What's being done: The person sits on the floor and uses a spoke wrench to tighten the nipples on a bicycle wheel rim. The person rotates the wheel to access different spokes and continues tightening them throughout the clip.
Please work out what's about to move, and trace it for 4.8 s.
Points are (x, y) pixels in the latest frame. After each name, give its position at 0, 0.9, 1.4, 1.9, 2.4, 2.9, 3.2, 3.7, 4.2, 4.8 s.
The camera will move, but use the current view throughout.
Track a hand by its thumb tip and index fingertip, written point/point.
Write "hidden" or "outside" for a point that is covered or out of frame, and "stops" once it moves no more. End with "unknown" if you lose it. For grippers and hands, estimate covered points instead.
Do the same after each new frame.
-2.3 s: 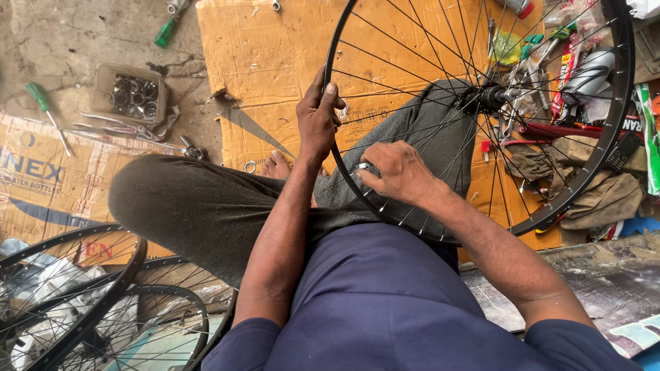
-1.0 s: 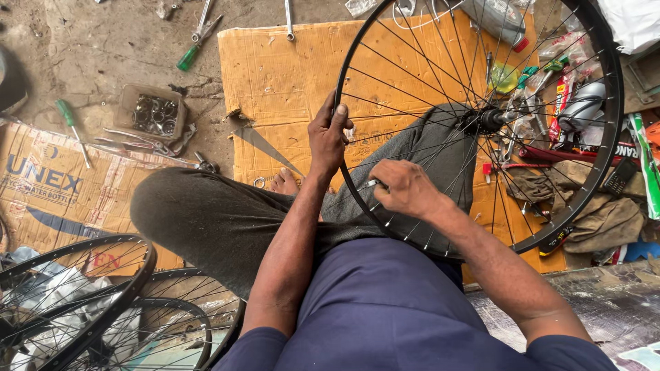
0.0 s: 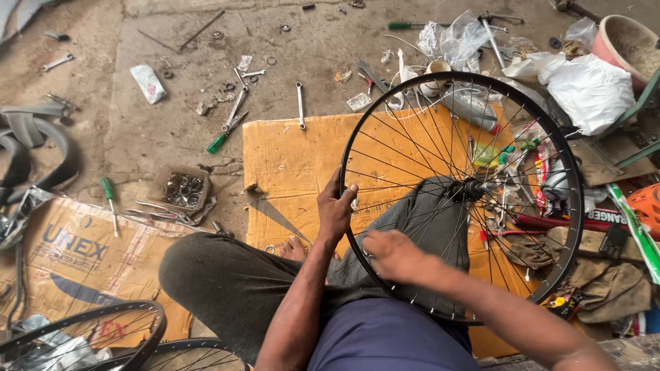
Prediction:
small round metal spoke wrench: (368, 253) (372, 253) (379, 263) (382, 243) (367, 248) (368, 252) (370, 248) stops
right hand: (375, 257)/(373, 251) (378, 268)/(369, 250) (384, 267)/(381, 257) (396, 246)/(394, 244) (377, 261)/(374, 252) (377, 253)/(374, 244) (377, 259)/(372, 251) (374, 258)/(367, 240) (374, 239)/(373, 237) (368, 247)/(367, 239)

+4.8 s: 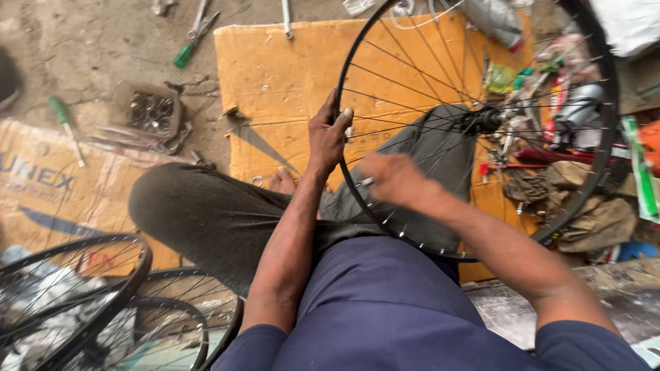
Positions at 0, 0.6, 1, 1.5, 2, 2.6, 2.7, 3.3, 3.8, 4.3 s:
right hand: (369, 183)/(368, 174) (374, 189)/(379, 178) (374, 189)/(378, 183) (384, 185)/(383, 179) (371, 193)/(369, 181) (373, 204)/(371, 192) (376, 194)/(370, 178) (376, 197)/(375, 185) (377, 191)/(374, 185) (375, 195)/(370, 182)

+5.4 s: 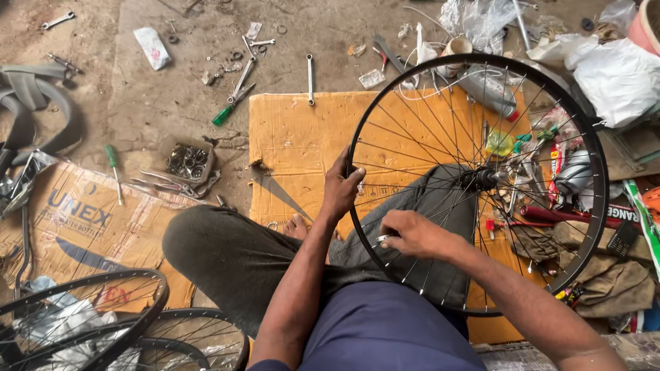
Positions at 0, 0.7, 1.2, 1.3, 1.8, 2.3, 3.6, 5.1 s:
small round metal spoke wrench: (384, 238) (372, 231) (371, 229) (371, 235) (373, 232) (372, 229) (379, 223) (370, 228)
left hand: (362, 170)/(351, 144) (362, 171)/(347, 146) (362, 168)/(350, 143) (362, 171)/(351, 146) (363, 170)/(352, 147) (363, 171)/(350, 144) (346, 158)/(344, 144) (365, 168)/(352, 143)
right hand: (385, 245)/(388, 234) (374, 241)/(374, 228) (380, 240)/(373, 228) (380, 233)/(369, 221) (374, 234)/(372, 219) (378, 245)/(382, 237) (373, 232)/(378, 220) (370, 229)/(370, 225)

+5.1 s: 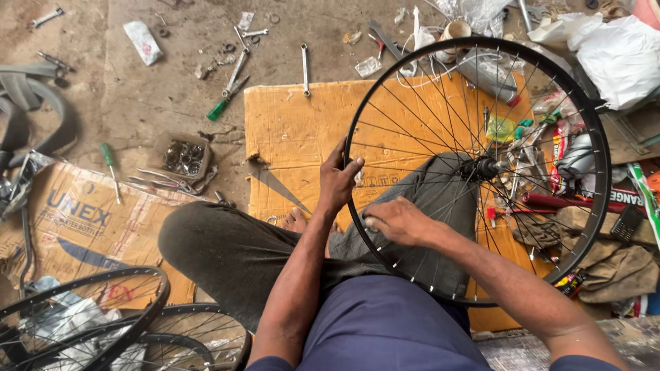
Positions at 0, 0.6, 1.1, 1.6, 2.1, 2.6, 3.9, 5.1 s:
right hand: (369, 223)/(369, 219) (372, 229)/(375, 228) (381, 230)/(377, 217) (383, 245)/(373, 225) (384, 234)/(382, 228) (374, 220)/(366, 209) (393, 241)/(389, 229) (385, 226)/(384, 222)

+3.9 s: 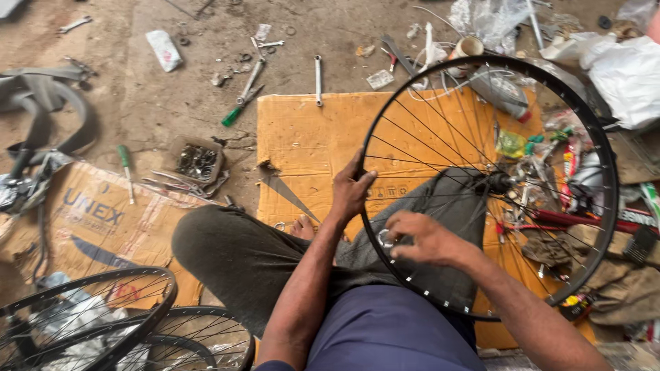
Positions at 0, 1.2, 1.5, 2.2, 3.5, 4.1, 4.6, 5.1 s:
black spoked bicycle wheel: (489, 185) (488, 184) (486, 181) (468, 184) (472, 191) stops
right hand: (399, 253)/(396, 241) (392, 236)/(391, 233) (392, 247)/(385, 227) (388, 234)/(386, 231) (383, 245)/(386, 243) (389, 238)/(389, 242) (388, 235)/(398, 242) (384, 240)/(401, 232)

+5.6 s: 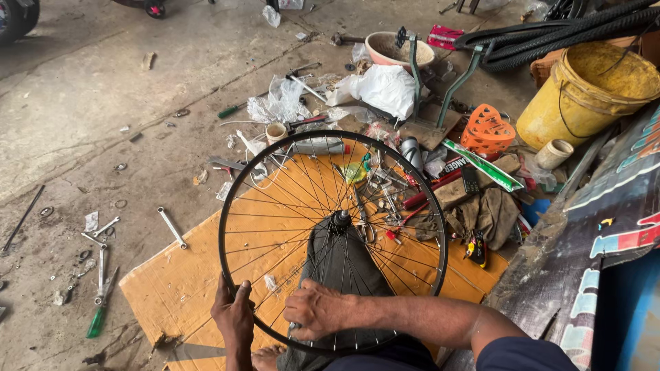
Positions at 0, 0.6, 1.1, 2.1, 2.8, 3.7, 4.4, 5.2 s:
right hand: (293, 335)/(300, 317) (294, 332)/(301, 320) (295, 325)/(300, 317) (296, 328)/(286, 323) (294, 330)/(281, 323) (295, 334)/(279, 321) (295, 312)/(295, 315) (303, 341)/(294, 327)

